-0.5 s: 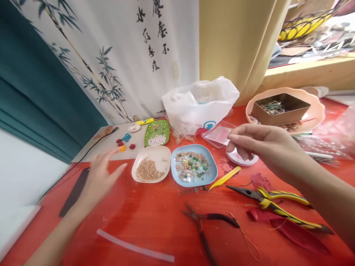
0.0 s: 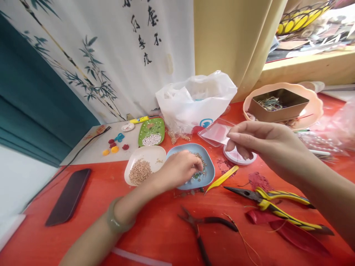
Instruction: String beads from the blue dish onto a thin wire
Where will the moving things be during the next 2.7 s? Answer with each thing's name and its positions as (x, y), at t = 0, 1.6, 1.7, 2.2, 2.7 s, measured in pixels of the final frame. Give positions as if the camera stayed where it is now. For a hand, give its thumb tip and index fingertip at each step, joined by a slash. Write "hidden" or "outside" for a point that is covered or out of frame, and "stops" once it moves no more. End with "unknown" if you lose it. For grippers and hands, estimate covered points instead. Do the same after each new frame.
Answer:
thin wire strung with green beads: (192, 192) (192, 192) (192, 192) (200, 193) (211, 195)
left hand: (194, 168)/(202, 174) (182, 167)/(185, 174) (181, 167)/(185, 174) (209, 191)/(212, 183) (217, 185)/(213, 183)

